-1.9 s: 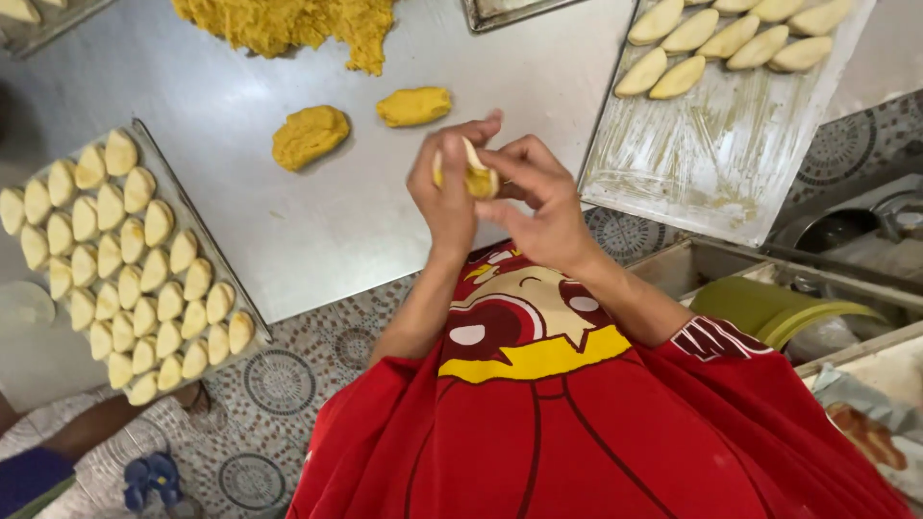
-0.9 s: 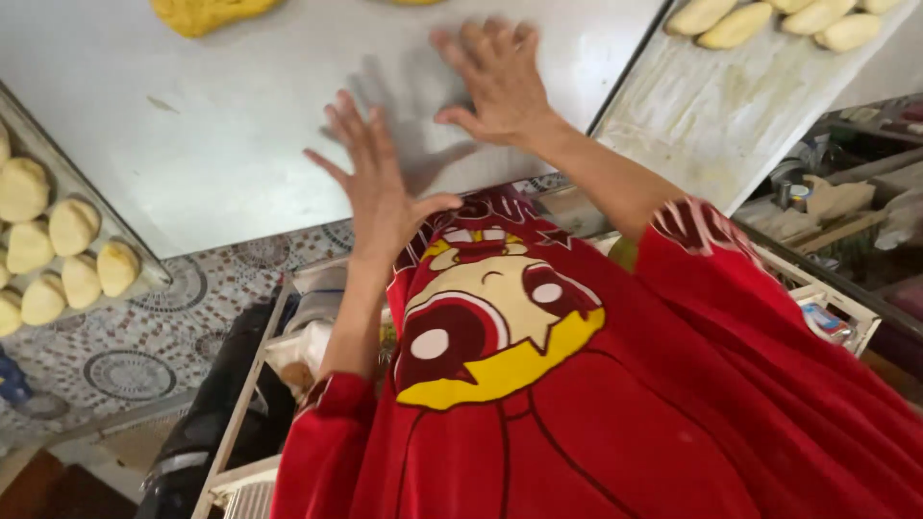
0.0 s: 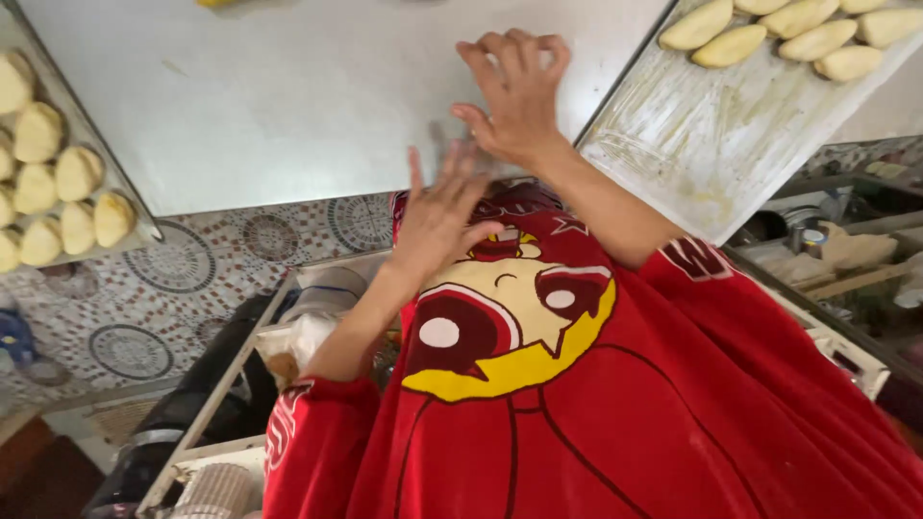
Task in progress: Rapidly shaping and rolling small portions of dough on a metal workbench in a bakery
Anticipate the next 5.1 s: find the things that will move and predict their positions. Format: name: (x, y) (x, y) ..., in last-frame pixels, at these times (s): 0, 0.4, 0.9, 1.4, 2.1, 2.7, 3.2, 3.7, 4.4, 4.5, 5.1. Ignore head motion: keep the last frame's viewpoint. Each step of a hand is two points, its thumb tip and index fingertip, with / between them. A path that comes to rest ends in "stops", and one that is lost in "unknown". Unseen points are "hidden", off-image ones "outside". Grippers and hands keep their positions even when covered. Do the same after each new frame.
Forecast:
filled dough roll with yellow patch: hidden (496, 123) (732, 78) (752, 56) (771, 59) stops
pale filled dough roll: hidden hidden hidden hidden hidden hidden hidden outside (348, 59) (344, 92) (609, 121)
small yellow filling log: outside outside (430, 48) (420, 4) (478, 31) outside stops
left hand: (504, 224)/(488, 167) outside (466, 90)/(432, 24) (476, 5)/outside (485, 42)/(482, 13) outside outside outside (402, 68)/(411, 54) (413, 94)/(408, 59) (485, 71)/(483, 35)
right hand: (458, 100)/(463, 52) (500, 143)/(511, 109) (737, 77)/(784, 59) (728, 76)/(790, 46) (462, 34)/outside outside outside outside (403, 112)/(418, 46) (405, 126)/(417, 30) (488, 84)/(498, 37)

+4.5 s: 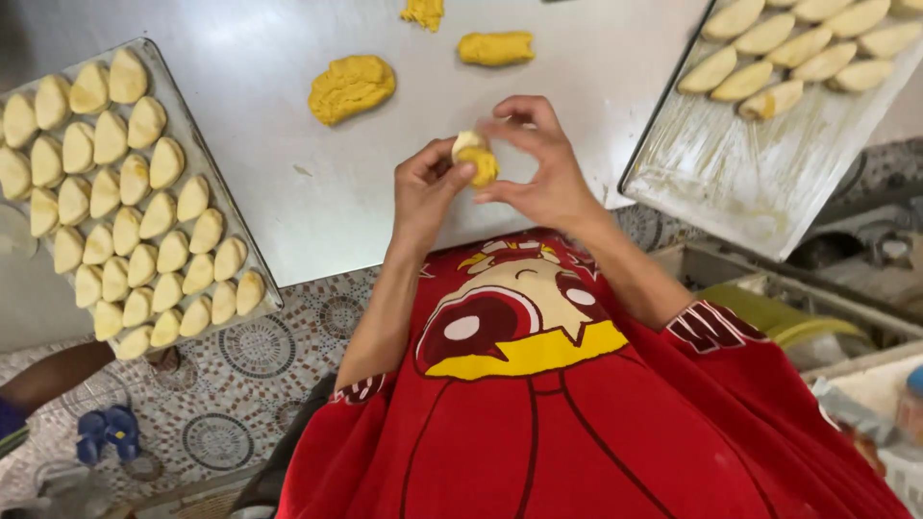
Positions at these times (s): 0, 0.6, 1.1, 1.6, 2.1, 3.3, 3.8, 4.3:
pale filled dough roll: (472, 153) (560, 141) (574, 142) hidden hidden (704, 163) (777, 119) (813, 108)
small yellow filling log: (495, 49) (495, 49) (495, 49) hidden hidden (488, 103) (486, 123) (518, 148)
left hand: (485, 167)/(478, 145) (538, 142)/(535, 119) (568, 97)/(602, 104) (626, 196)/(632, 173) (541, 229)/(470, 160) (495, 110)/(497, 81) (509, 105)/(480, 63) (522, 161)/(518, 131)
right hand: (483, 189)/(486, 123) (543, 150)/(546, 118) (567, 169)/(582, 127) (612, 186)/(616, 177) (498, 159)/(506, 103) (689, 176)/(712, 148) (781, 126)/(825, 107) (504, 155)/(517, 123)

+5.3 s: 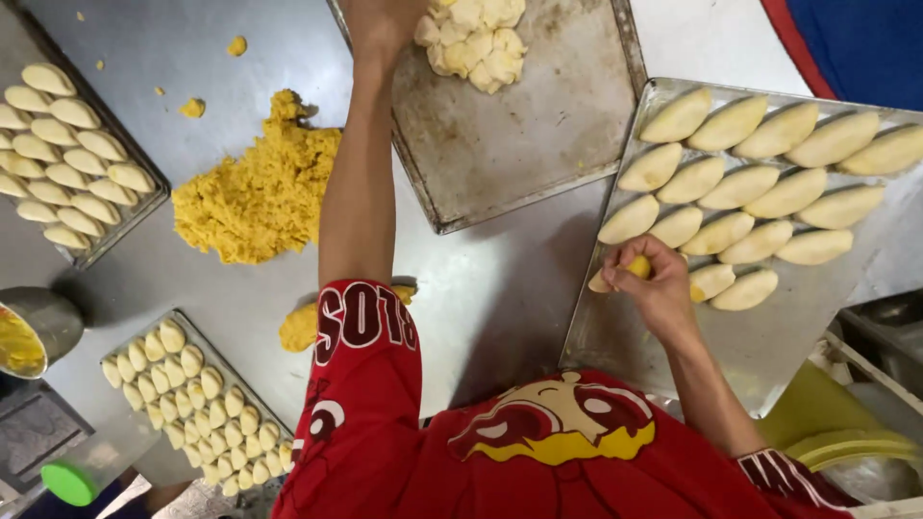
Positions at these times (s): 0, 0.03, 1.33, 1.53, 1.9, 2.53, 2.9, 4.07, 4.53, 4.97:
pale filled dough roll: hidden hidden (384, 475) (396, 469) (403, 464) (427, 484) (398, 440) (489, 301) (505, 310) (521, 320)
left hand: (406, 11)/outside (401, 11)/outside (395, 446)/(392, 434) (383, 439)/(398, 418) (395, 435)/(390, 417) (407, 456)/(439, 453) (412, 444)/(414, 398) (489, 319)/(488, 289) (486, 369)/(490, 360) (402, 299)/(400, 283)
right hand: (599, 271)/(619, 264) (597, 271)/(617, 266) (395, 457)/(390, 435) (408, 450)/(408, 421) (408, 447)/(407, 414) (446, 444)/(441, 424) (438, 415)/(428, 390) (497, 273)/(466, 247) (441, 303)/(460, 252) (527, 330)/(536, 312)

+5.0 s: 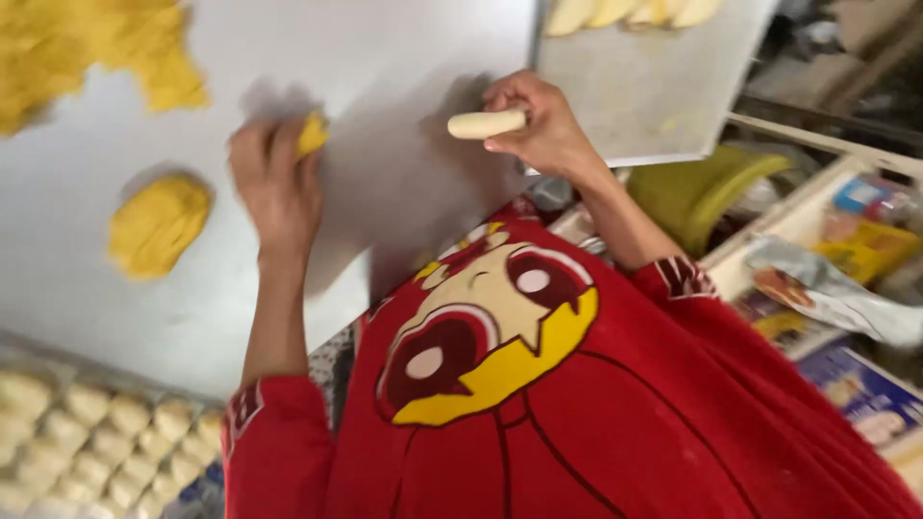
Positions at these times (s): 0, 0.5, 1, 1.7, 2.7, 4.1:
pale filled dough roll: (486, 124) (741, 3) outside outside stops
small yellow filling log: (309, 136) (300, 85) (343, 149) (374, 143) (294, 108) (294, 108)
left hand: (313, 144)/(299, 122) (329, 43)/outside (375, 159)/(324, 126) (391, 165)/(351, 135) unknown
right hand: (487, 147)/(497, 112) (739, 9)/outside (665, 39)/outside (364, 164)/(348, 123) outside (352, 125)/(345, 65)

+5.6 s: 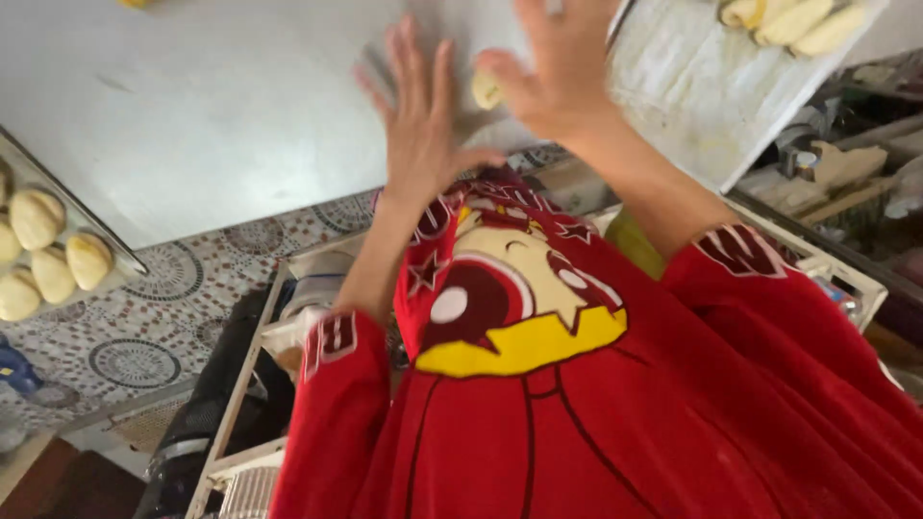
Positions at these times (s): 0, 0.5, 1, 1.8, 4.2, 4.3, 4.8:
pale filled dough roll: (487, 88) (484, 105) (505, 99) (667, 21) stops
left hand: (511, 162)/(445, 52) (527, 203)/(483, 111) (452, 229)/(419, 183) (386, 147)/(365, 102) outside outside outside
right hand: (469, 77)/outside (511, 101)/(486, 92) (494, 99)/(486, 25) (656, 31)/outside outside outside outside

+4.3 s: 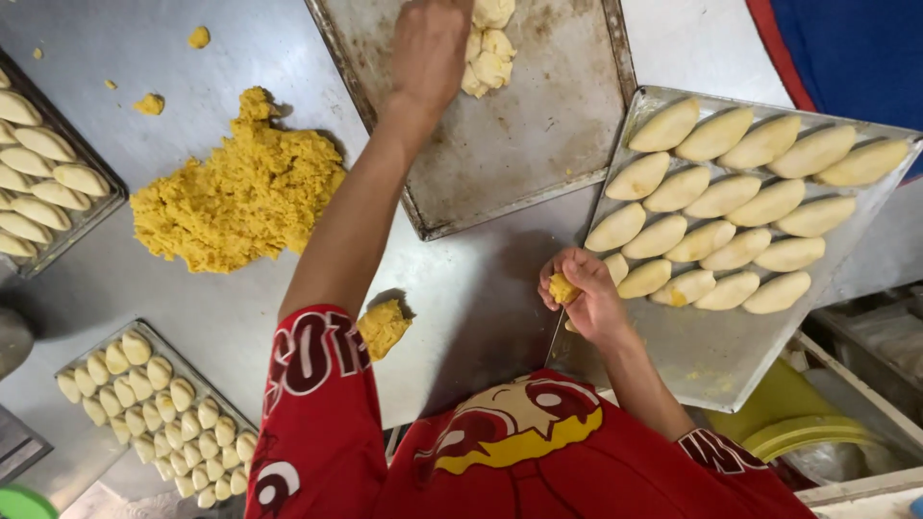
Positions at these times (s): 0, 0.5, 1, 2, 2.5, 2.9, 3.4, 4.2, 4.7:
small pale dough piece: hidden hidden hidden (403, 164) (437, 289) (435, 287) (435, 287) (416, 394) (388, 467)
large oval yellow filling lump: (382, 327) (382, 327) (382, 327) (382, 327) (382, 327) (382, 327) (385, 324) (367, 356) (367, 356)
small yellow filling portion: (562, 287) (491, 258) (500, 306) (502, 299) (503, 296) (449, 393) (536, 365) (442, 408) (391, 497)
left hand: (441, 24)/outside (394, 159)/(386, 145) (466, 45)/(450, 21) (415, 178)/(391, 151) (456, 348)/(446, 318) (445, 407)/(435, 408) (404, 325)/(391, 320) (404, 404)/(412, 403) (397, 490)/(383, 471)
right hand: (566, 265)/(562, 278) (472, 260)/(479, 258) (478, 325)/(480, 306) (482, 248)/(486, 224) (495, 311)/(495, 277) (431, 385)/(435, 372) (525, 339)/(529, 346) (409, 423)/(420, 396) (388, 516)/(385, 480)

